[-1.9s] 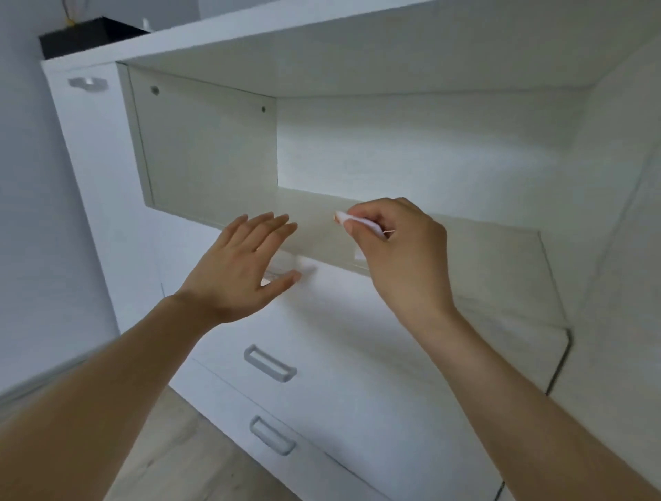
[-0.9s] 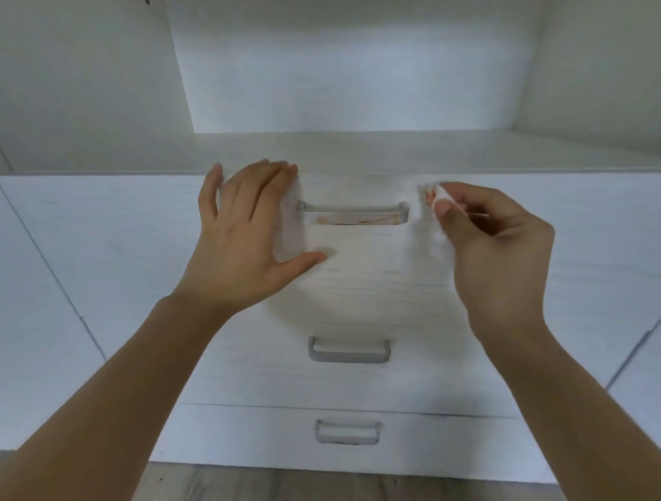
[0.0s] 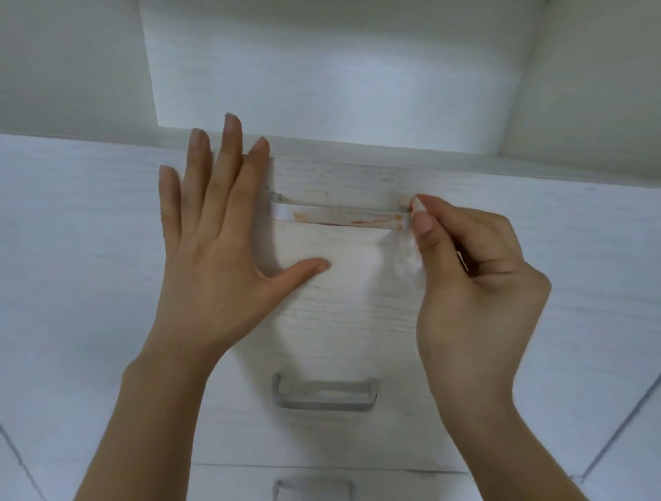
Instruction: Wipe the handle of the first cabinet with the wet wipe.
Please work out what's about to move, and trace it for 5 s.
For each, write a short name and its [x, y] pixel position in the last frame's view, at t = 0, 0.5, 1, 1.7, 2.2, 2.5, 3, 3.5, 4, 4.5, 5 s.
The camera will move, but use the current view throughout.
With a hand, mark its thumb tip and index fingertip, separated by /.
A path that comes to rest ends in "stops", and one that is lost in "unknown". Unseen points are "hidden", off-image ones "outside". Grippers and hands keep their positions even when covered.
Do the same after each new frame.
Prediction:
crumpled white wet wipe: [412, 236] [393, 232] [392, 232] [367, 225] [337, 235] [353, 227] [374, 235] [357, 226] [334, 222] [323, 225] [297, 223]
left hand: [328, 247]/[252, 136] [324, 251]/[252, 137] [323, 250]/[252, 143] [320, 251]/[254, 143] [317, 251]/[254, 145] [314, 252]/[254, 146] [315, 249]/[255, 145] [314, 251]/[255, 147] [317, 250]/[255, 146] [298, 251]/[245, 150] [290, 245]/[232, 146]
right hand: [417, 217]/[421, 193] [406, 226]/[409, 202] [399, 216]/[404, 195] [380, 216]/[380, 194] [355, 226]/[356, 203] [360, 203]/[358, 191] [380, 197]/[376, 185] [369, 221]/[370, 190] [342, 211]/[344, 184] [334, 218]/[331, 187] [306, 218]/[304, 193]

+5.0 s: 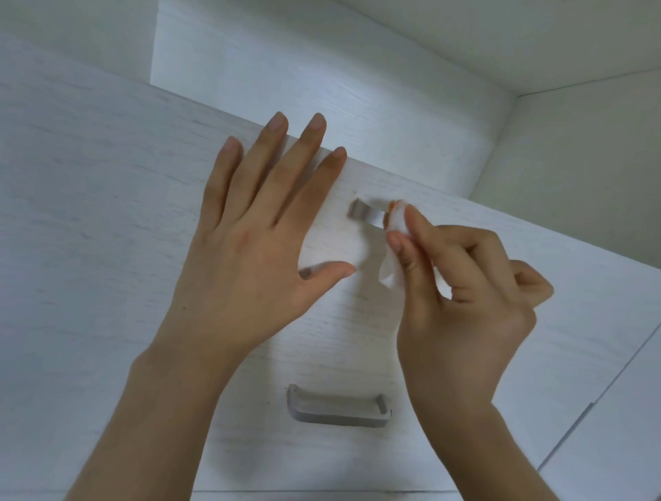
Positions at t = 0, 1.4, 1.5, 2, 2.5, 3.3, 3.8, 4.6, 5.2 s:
crumpled white wet wipe: [395, 233] [386, 216] [372, 222] [400, 227] [395, 219] [425, 200] [380, 211] [486, 254] [426, 415]
left hand: [350, 253]/[325, 144] [347, 251]/[322, 145] [348, 251]/[326, 144] [347, 252]/[324, 145] [348, 250]/[324, 145] [347, 251]/[325, 145] [348, 250]/[326, 144] [338, 257]/[324, 159] [268, 394]/[259, 330]
right hand: [405, 231]/[413, 207] [395, 205]/[406, 173] [383, 197]/[378, 173] [410, 214]/[409, 190] [400, 190]/[394, 173] [451, 170]/[442, 164] [402, 203]/[391, 189] [499, 238]/[491, 223] [430, 400]/[427, 389]

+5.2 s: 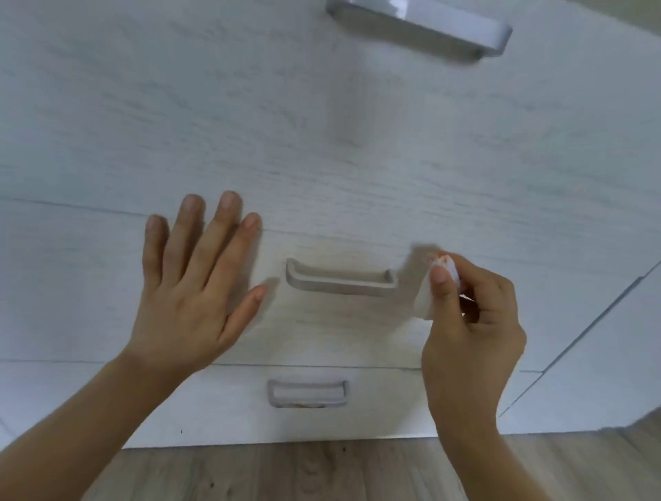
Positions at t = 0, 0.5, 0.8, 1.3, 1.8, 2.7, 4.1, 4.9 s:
crumpled white wet wipe: [436, 281] [398, 296] [393, 305] [389, 296] [388, 298] [361, 294] [335, 294] [326, 290]
left hand: [266, 270]/[246, 201] [285, 277]/[250, 209] [291, 279]/[252, 218] [297, 292]/[266, 235] [298, 292]/[264, 234] [296, 288]/[262, 228] stops
right hand: [441, 266]/[438, 255] [409, 283]/[401, 269] [404, 289]/[397, 272] [402, 289]/[405, 272] [388, 287]/[397, 270] [362, 290]/[374, 273] [331, 281]/[339, 265] [327, 283]/[336, 271]

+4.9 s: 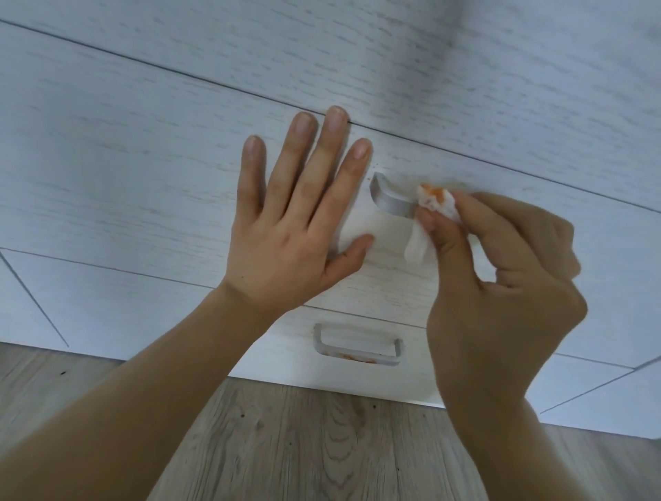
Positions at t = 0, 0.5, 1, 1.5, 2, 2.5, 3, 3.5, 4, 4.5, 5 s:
crumpled white wet wipe: [432, 213] [435, 216] [431, 214] [372, 200] [505, 237] [467, 337] [404, 360] [387, 378] [394, 362] stops
left hand: [369, 216]/[346, 124] [370, 217]/[351, 131] [369, 216]/[348, 129] [367, 218]/[351, 128] [363, 216]/[342, 123] [320, 333]/[312, 266] [330, 357]/[311, 284] [335, 360]/[311, 292] [334, 363]/[310, 293] [333, 360]/[312, 294] [333, 357]/[307, 292]
right hand: [434, 204]/[454, 186] [433, 198]/[455, 184] [431, 195]/[455, 181] [373, 182]/[375, 184] [514, 223]/[526, 217] [470, 327]/[477, 317] [410, 353]/[411, 341] [390, 371]/[392, 356] [395, 359]/[412, 345] [386, 361]/[400, 353] [386, 361]/[403, 347]

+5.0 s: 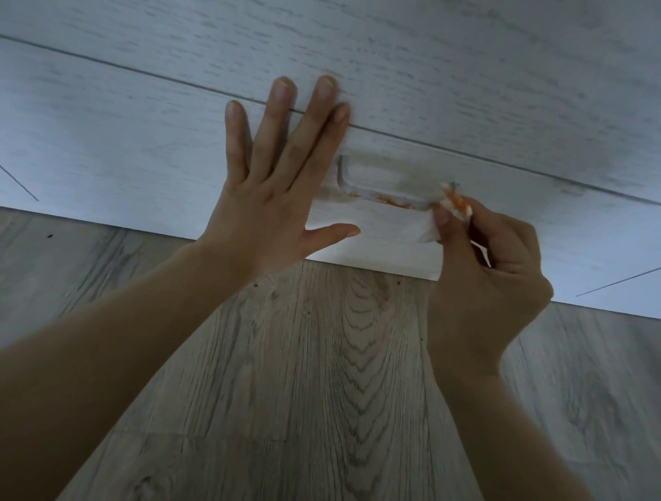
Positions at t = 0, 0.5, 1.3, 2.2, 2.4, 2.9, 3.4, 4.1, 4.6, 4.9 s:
crumpled white wet wipe: [447, 210] [413, 207] [397, 204] [390, 203] [391, 202] [392, 201] [378, 190] [375, 187] [356, 182] [347, 183]
left hand: [360, 211]/[329, 92] [358, 214]/[332, 98] [358, 209]/[329, 93] [345, 211]/[326, 93] [345, 210]/[325, 100] [348, 210]/[330, 101] [348, 212]/[330, 104] stops
right hand: [437, 205]/[466, 184] [412, 203]/[437, 182] [399, 198]/[428, 175] [393, 194]/[417, 172] [386, 196]/[409, 172] [393, 192]/[407, 174] [382, 184]/[398, 171] [373, 186]/[387, 177] [355, 183]/[364, 176] [348, 186]/[357, 184]

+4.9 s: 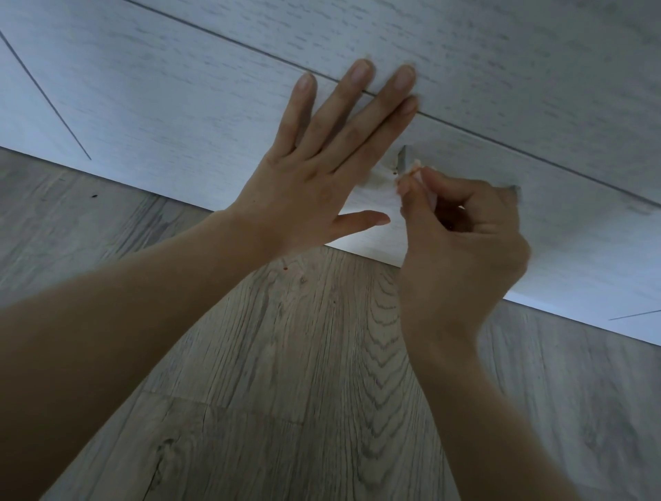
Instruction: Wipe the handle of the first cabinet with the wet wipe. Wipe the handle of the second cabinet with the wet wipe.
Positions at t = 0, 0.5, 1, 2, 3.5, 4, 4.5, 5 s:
crumpled white wet wipe: [411, 174] [440, 189] [388, 190] [593, 172] hidden hidden hidden hidden
left hand: [393, 204]/[405, 91] [389, 202]/[402, 85] [395, 189]/[403, 85] [349, 220]/[388, 90] unknown
right hand: [409, 177]/[423, 175] [434, 189]/[449, 185] [394, 170]/[410, 185] [605, 167]/[596, 156] unknown

